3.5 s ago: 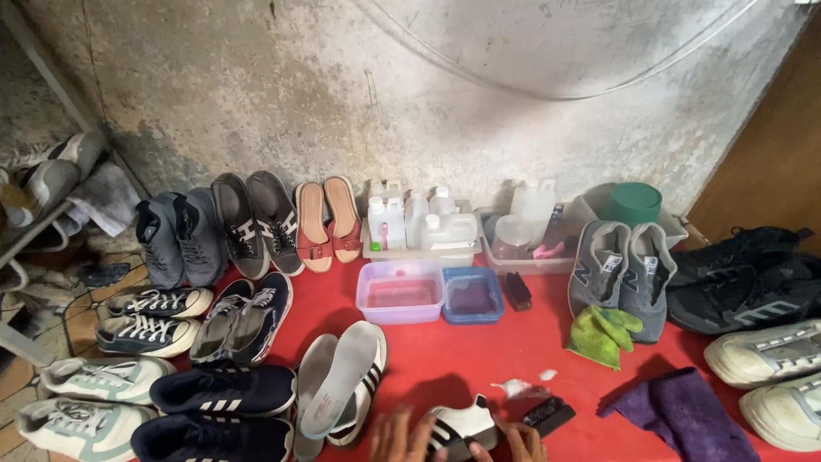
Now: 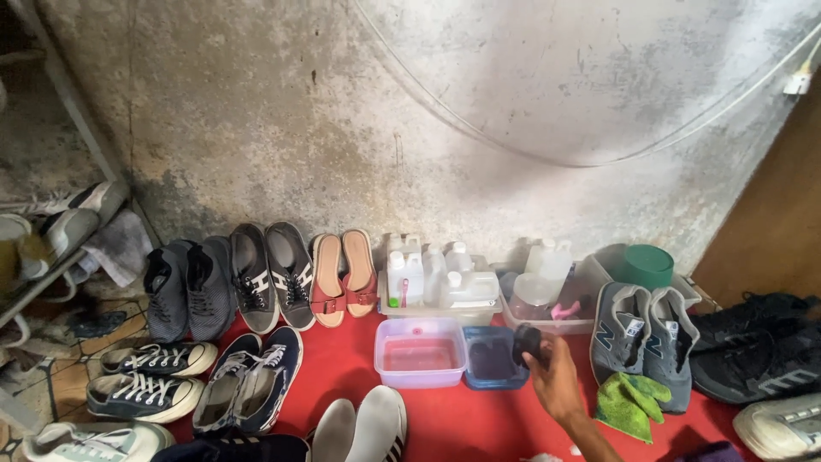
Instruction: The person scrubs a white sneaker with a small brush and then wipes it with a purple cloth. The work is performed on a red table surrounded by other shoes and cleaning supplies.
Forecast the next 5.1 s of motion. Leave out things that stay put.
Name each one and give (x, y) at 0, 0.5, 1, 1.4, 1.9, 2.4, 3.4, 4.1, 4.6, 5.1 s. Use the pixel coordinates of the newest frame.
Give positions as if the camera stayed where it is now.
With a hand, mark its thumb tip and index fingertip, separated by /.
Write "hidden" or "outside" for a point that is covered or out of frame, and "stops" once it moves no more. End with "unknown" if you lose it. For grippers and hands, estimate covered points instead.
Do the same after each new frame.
small black scrubbing brush: (527, 344) (531, 354) outside outside outside outside outside outside outside outside
right hand: (527, 355)/(539, 337) (526, 370)/(535, 353) outside outside outside outside outside outside outside outside

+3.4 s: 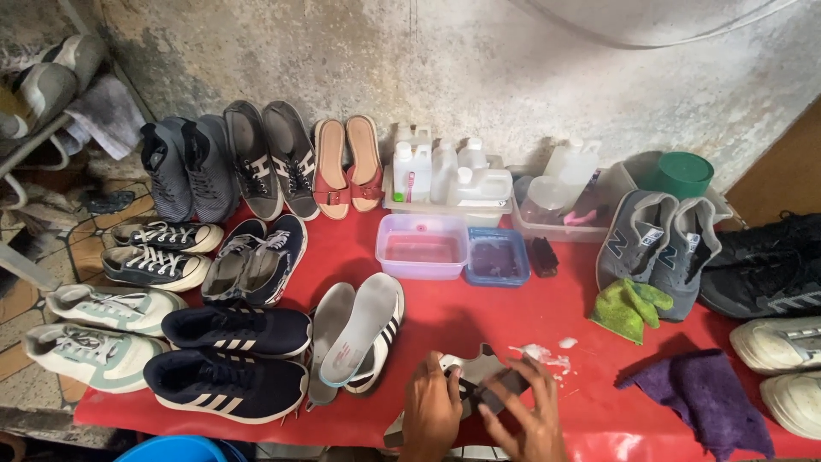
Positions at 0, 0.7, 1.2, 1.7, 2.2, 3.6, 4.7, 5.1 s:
small black scrubbing brush: (502, 389) (522, 384) (519, 378) (527, 373) (521, 373) (538, 378) (517, 371) (522, 367)
right hand: (482, 405)/(488, 382) (500, 397)/(502, 368) (497, 388)/(502, 360) (505, 383)/(511, 352) (496, 380)/(502, 354) (513, 390)/(527, 359) (497, 387)/(495, 358) (501, 378)/(500, 351)

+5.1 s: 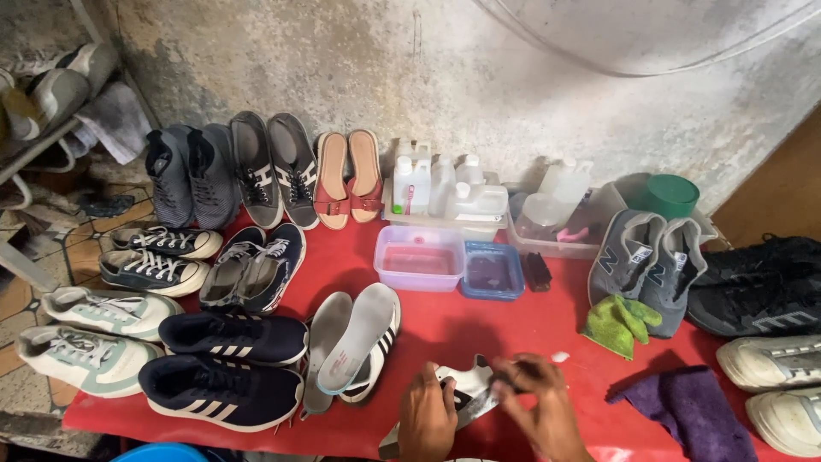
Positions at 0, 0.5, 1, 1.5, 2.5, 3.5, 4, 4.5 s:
small black scrubbing brush: (517, 379) (493, 396) (491, 400) (487, 403) (526, 379) (509, 389) (507, 394) (499, 396)
right hand: (496, 388)/(495, 362) (473, 413)/(479, 387) (471, 421)/(471, 395) (469, 419)/(467, 396) (505, 386)/(505, 363) (487, 401)/(493, 377) (486, 405)/(494, 382) (481, 412)/(483, 389)

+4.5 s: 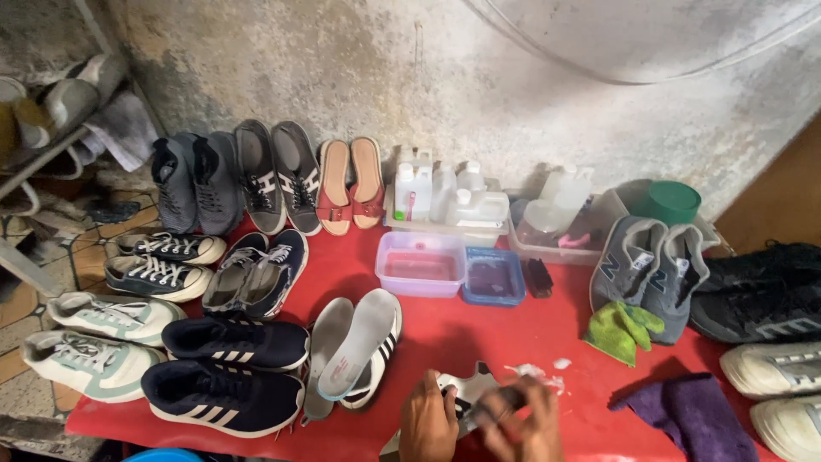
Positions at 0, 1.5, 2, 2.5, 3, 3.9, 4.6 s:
small black scrubbing brush: (500, 403) (515, 410) (514, 413) (532, 391) (530, 388) (514, 393) (506, 400)
right hand: (482, 419)/(484, 396) (496, 418)/(497, 396) (497, 413)/(499, 401) (510, 397)/(519, 375) (507, 402)/(509, 374) (491, 402)/(494, 379) (490, 413)/(506, 382)

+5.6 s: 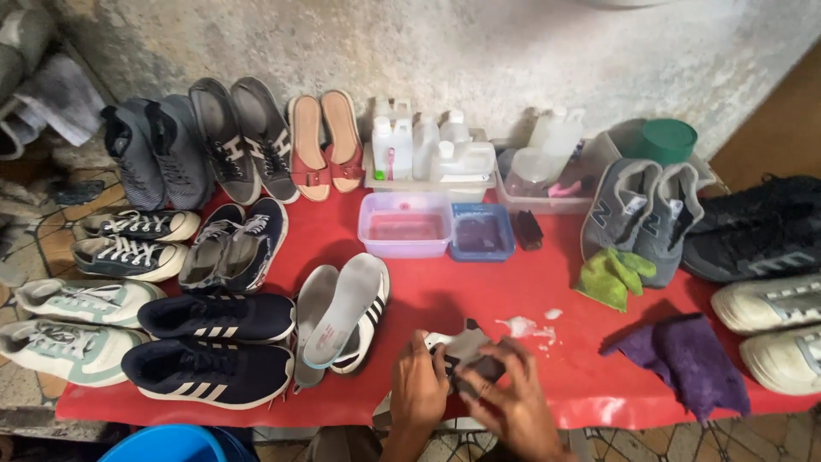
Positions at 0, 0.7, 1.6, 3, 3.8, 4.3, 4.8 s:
small black scrubbing brush: (482, 373) (509, 359) (478, 364) (502, 351) stops
right hand: (462, 396)/(459, 371) (487, 372)/(490, 351) (459, 388)/(457, 357) (499, 346)/(494, 336) (484, 364)/(479, 340) (481, 361)/(474, 343) (485, 359)/(481, 339)

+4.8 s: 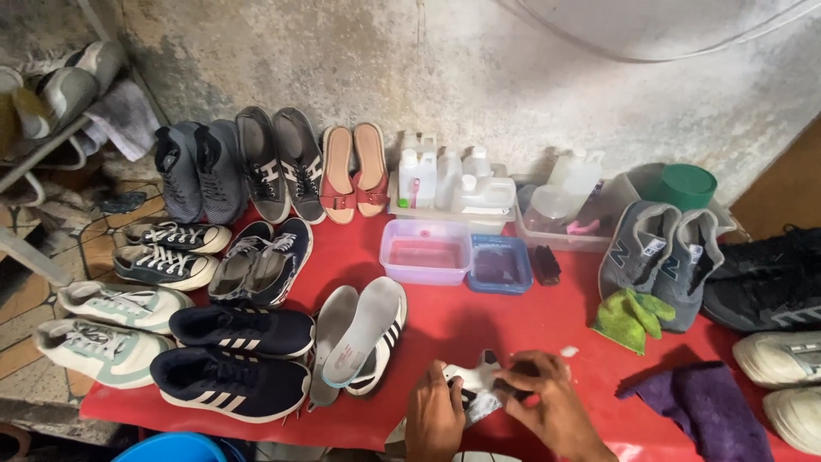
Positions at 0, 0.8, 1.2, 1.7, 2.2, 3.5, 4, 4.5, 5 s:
small black scrubbing brush: (518, 379) (490, 399) (525, 384) (525, 384) (518, 392) (518, 383) (510, 389) (518, 383) (529, 370)
right hand: (501, 391)/(498, 370) (481, 412)/(482, 385) (494, 402)/(499, 376) (494, 404)/(500, 379) (492, 406)/(499, 385) (491, 392)/(499, 375) (496, 402)/(496, 377) (500, 391)/(501, 366) (499, 387)/(505, 361)

